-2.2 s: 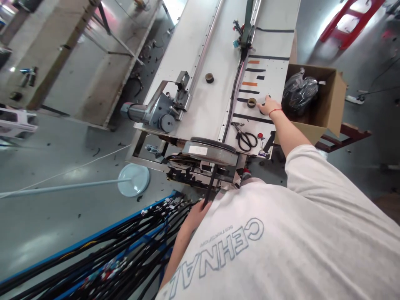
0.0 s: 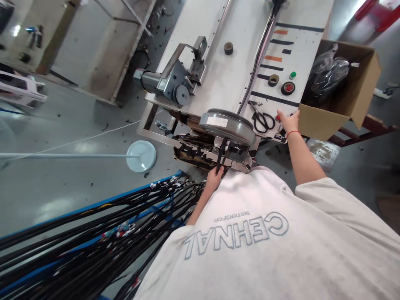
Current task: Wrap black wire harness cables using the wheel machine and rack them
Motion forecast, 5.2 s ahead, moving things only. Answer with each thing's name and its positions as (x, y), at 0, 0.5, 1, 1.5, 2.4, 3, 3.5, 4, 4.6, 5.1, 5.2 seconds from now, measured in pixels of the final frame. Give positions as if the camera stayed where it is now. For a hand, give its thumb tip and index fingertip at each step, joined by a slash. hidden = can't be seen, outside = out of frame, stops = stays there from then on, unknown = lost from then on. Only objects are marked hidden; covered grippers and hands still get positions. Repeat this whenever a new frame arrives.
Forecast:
black wire harness cable: (248, 90) (244, 90) (244, 87) (244, 88) (243, 88) (249, 86) (243, 85) (241, 85) (246, 86) stops
left hand: (223, 167)/(223, 172) (222, 168)/(220, 176) (224, 156)/(223, 161) (224, 160)/(225, 164) (221, 163)/(222, 168) (223, 157)/(223, 162) (216, 173)/(215, 179) (219, 160)/(219, 167) (222, 157)/(223, 163) (218, 163)/(218, 170) (220, 162)/(220, 168)

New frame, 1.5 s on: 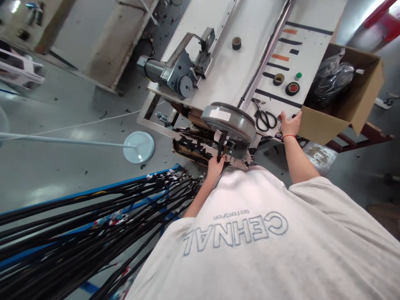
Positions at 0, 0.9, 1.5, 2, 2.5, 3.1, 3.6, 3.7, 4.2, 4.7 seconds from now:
left hand: (223, 156)/(224, 160) (220, 159)/(220, 164) (222, 153)/(222, 158) (214, 169)/(213, 175) (218, 156)/(218, 162) (222, 154)/(221, 159) (217, 159)/(217, 166) (219, 158)/(219, 164) (217, 161)/(217, 169) (219, 158)/(221, 167)

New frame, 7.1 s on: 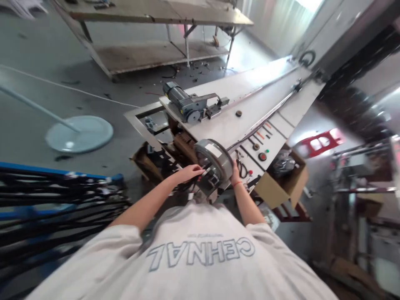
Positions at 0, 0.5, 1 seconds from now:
right hand: (234, 155)/(226, 160) (229, 142)/(222, 150) (241, 174)/(242, 172)

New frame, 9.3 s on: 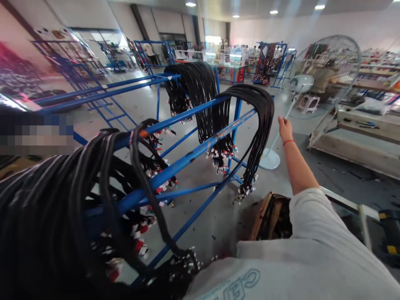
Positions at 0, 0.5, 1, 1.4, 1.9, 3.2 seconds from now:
bunch of black harness cables: (261, 107) (260, 112) (231, 122) (212, 129) (215, 128) (223, 132)
black wire harness cable: (139, 167) (139, 167) (139, 167) (160, 167) (64, 229) (158, 172)
right hand: (277, 116)/(275, 120) (271, 115)/(270, 117) (238, 159)/(230, 165) (226, 172)/(224, 172) (232, 165)/(232, 163) (206, 232)/(219, 241)

